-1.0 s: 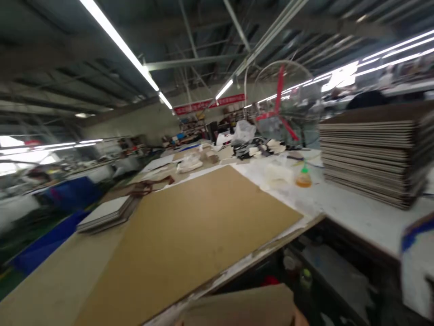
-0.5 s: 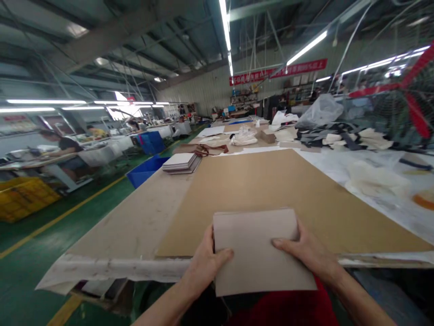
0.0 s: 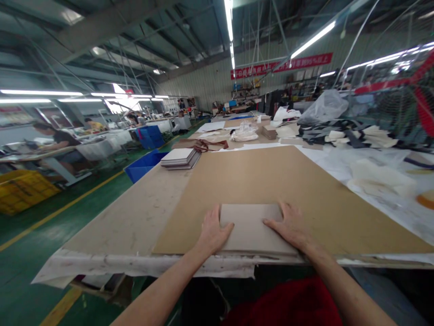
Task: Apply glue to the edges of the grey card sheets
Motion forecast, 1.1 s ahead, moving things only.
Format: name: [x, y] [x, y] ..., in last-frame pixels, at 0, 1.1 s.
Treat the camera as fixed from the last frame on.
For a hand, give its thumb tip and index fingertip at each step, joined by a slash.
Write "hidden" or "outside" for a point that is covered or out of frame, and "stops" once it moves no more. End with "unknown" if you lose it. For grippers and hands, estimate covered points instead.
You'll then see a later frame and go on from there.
right hand: [268, 218]/[279, 203] [293, 256]/[291, 238]

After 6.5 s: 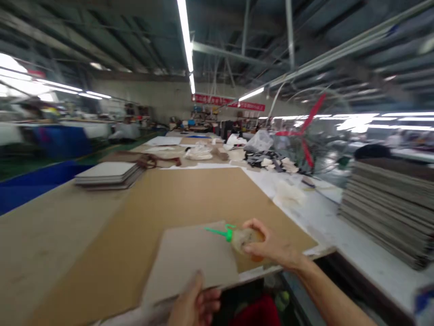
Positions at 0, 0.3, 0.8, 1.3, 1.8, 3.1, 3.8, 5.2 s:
glue bottle with green nozzle: [247, 242] [234, 251] [192, 268] [190, 268] [187, 271] [179, 261] [176, 263] [187, 217]
right hand: [246, 249]/[247, 233] [233, 247]/[231, 231] [187, 276]/[186, 259] [183, 274]/[185, 269] [178, 272]/[183, 276] [171, 262]/[179, 266] [167, 265]/[175, 267] [182, 215]/[188, 218]

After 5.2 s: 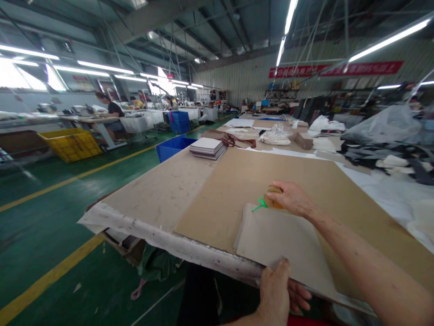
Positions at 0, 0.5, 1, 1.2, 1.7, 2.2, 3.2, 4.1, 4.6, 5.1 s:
glue bottle with green nozzle: [274, 197] [283, 196] [316, 205] [331, 210] [348, 216] [291, 200] [363, 237] [396, 276] [385, 264] [423, 309]
right hand: [269, 193]/[275, 198] [278, 193]/[283, 196] [309, 201]/[313, 204] [323, 205]/[326, 208] [338, 210]/[340, 214] [286, 196]/[290, 200] [350, 228]/[356, 234] [382, 266]/[383, 272] [369, 250]/[371, 256] [404, 298]/[402, 302]

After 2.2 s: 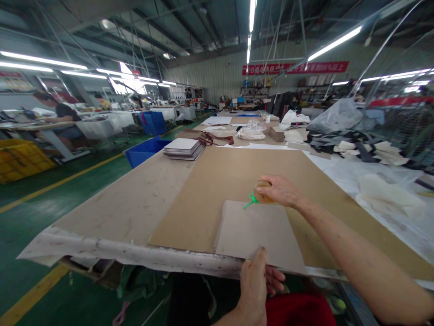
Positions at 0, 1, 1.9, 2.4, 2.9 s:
glue bottle with green nozzle: [264, 192] [322, 216] [345, 245] [338, 236] [363, 268]
right hand: [259, 189]/[263, 192] [312, 210]/[317, 214] [335, 239]/[337, 243] [326, 227]/[329, 231] [351, 262]/[350, 266]

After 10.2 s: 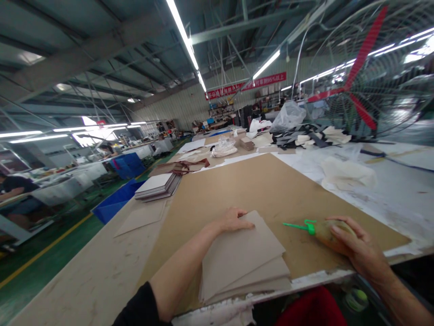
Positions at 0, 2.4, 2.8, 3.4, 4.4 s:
glue bottle with green nozzle: [334, 235] hidden hidden [243, 255] [226, 275]
grey card sheet: [239, 251] [235, 272] [233, 274] [246, 264] [244, 262]
left hand: [253, 227]/[249, 223] [207, 320]/[208, 321] [226, 295]/[242, 304] [243, 282]/[263, 291] [242, 280]/[263, 291]

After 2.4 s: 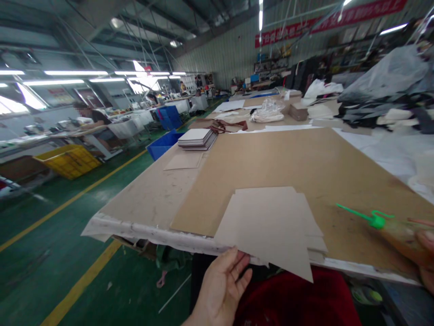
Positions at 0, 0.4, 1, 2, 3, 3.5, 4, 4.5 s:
glue bottle with green nozzle: hidden hidden [286, 216] [267, 225] [266, 189] [266, 181] [292, 179] [340, 186]
grey card sheet: [264, 226] [264, 227] [276, 224] [275, 222] [279, 222] [278, 222] [277, 221] [275, 219]
left hand: [234, 248]/[234, 249] [255, 239]/[267, 251] [270, 236]/[288, 249] [270, 234]/[289, 249] [271, 235]/[292, 252] [271, 235]/[294, 255] [272, 232]/[290, 251] [274, 233]/[289, 250]

